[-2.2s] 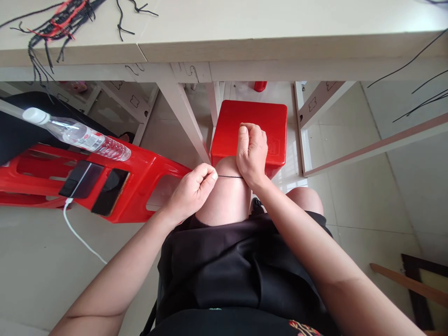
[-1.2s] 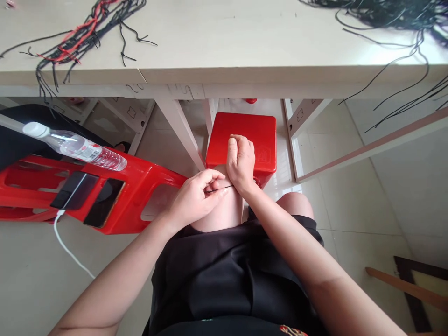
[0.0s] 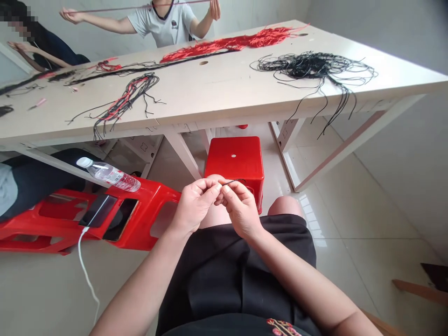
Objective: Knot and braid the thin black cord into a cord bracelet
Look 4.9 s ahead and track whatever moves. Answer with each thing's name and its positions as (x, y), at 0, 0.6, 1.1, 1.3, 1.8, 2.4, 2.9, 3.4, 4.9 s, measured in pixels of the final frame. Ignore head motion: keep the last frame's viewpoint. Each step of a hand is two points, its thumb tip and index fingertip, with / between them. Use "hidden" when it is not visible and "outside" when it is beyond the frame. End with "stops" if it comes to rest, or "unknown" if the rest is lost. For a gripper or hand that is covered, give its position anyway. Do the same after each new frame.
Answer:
thin black cord: (224, 183) (222, 201) (215, 206) (216, 208) (213, 213) (219, 210) (226, 218) (214, 223) (212, 230)
left hand: (222, 185)/(222, 191) (217, 203)/(218, 209) (215, 212)/(213, 221) (214, 213)/(213, 225) (209, 218)/(212, 225) (215, 221)/(217, 230) (203, 230)/(200, 236) (213, 226)/(212, 232) (208, 234)/(208, 238)
right hand: (225, 189)/(223, 189) (219, 205)/(216, 207) (216, 209)/(217, 216) (216, 213)/(217, 219) (213, 219)/(213, 221) (218, 215)/(218, 219) unknown

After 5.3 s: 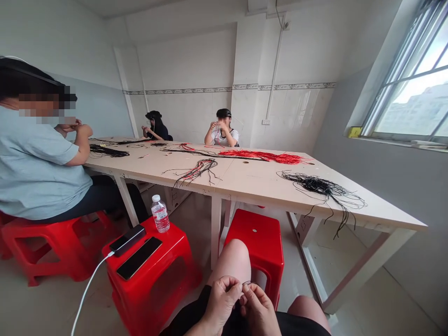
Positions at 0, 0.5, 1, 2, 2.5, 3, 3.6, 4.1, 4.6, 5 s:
thin black cord: (246, 284) (244, 282) (249, 262) (270, 274) (273, 282) (262, 280) (255, 276) (258, 296) (218, 298) (254, 293)
right hand: (246, 287)/(244, 295) (242, 285)/(242, 293) (253, 271)/(252, 273) (274, 278)/(270, 273) (270, 282)/(266, 276) (268, 290)/(267, 287) (262, 291)/(264, 305) (269, 287)/(266, 294) unknown

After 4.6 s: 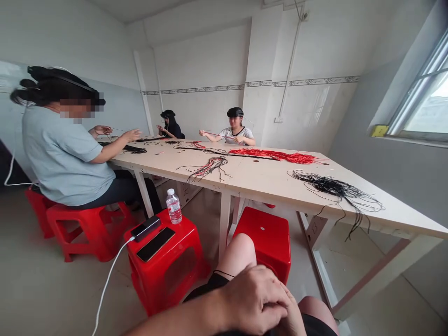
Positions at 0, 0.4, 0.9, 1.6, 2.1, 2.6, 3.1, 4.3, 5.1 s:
thin black cord: (225, 274) (258, 277) (256, 280) (266, 254) (270, 254) (268, 259) (261, 250) (265, 254) (260, 257)
left hand: (281, 292)/(298, 295) (257, 283)/(262, 277) (256, 283)/(259, 280) (257, 254)/(257, 245) (269, 254)/(271, 255) (266, 253)/(267, 261) (264, 255)/(263, 267) (267, 263)/(266, 258) (260, 256)/(257, 260)

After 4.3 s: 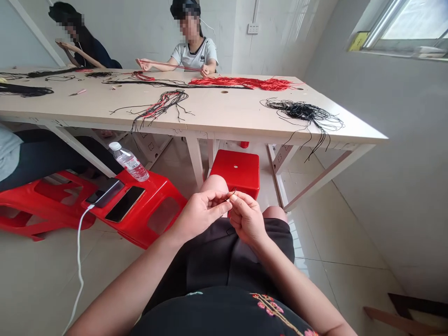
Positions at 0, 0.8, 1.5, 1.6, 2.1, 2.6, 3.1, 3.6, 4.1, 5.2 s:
thin black cord: (230, 195) (225, 199) (221, 198) (219, 198) (220, 210) (227, 207) (227, 208) (232, 205) (218, 208) (219, 204)
left hand: (231, 203)/(231, 199) (224, 199)/(223, 202) (217, 198)/(216, 205) (214, 197)/(213, 204) (228, 210)/(228, 219) (231, 208)/(230, 214) (223, 205)/(231, 208) (232, 210)/(230, 212) (214, 205)/(210, 210) (206, 205)/(206, 208)
right hand: (234, 196)/(230, 196) (231, 198)/(227, 199) (223, 211)/(216, 198) (227, 215)/(223, 200) (229, 216)/(222, 207) (232, 203)/(232, 208) (235, 205)/(234, 207) (234, 206)/(231, 207) (224, 206)/(224, 210) (239, 205)/(237, 205)

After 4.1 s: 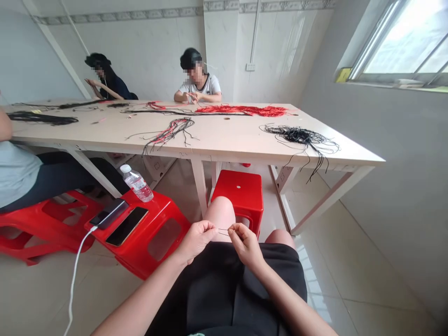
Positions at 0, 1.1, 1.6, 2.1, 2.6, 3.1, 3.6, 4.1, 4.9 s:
thin black cord: (223, 231) (224, 227) (217, 228) (216, 227) (233, 230) (226, 223) (225, 223) (224, 224) (223, 228)
left hand: (219, 229)/(215, 234) (211, 228)/(210, 231) (211, 231)/(210, 233) (211, 228)/(210, 231) (236, 206)/(234, 210) (219, 220)/(217, 225) (218, 222)/(215, 227) (216, 223)/(213, 228) (212, 228)/(212, 231)
right hand: (229, 230)/(229, 234) (244, 228)/(242, 228) (219, 283)/(218, 284) (218, 289)/(211, 295) (211, 281)/(206, 287) (213, 278)/(205, 283) (209, 276)/(203, 278) (210, 275)/(204, 277) (208, 276)/(199, 278)

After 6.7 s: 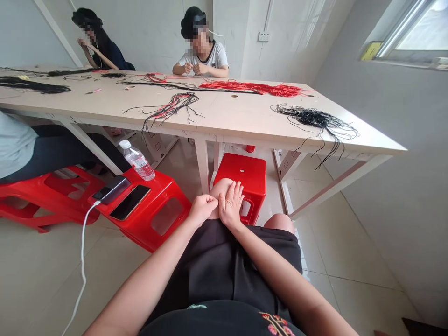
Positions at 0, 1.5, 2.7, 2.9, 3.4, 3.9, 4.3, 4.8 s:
thin black cord: (218, 203) (218, 189) (214, 189) stops
left hand: (218, 201)/(216, 205) (219, 190)/(212, 189) (214, 189)/(208, 190) stops
right hand: (221, 194)/(233, 182) (220, 172)/(226, 164) (213, 169)/(221, 164) stops

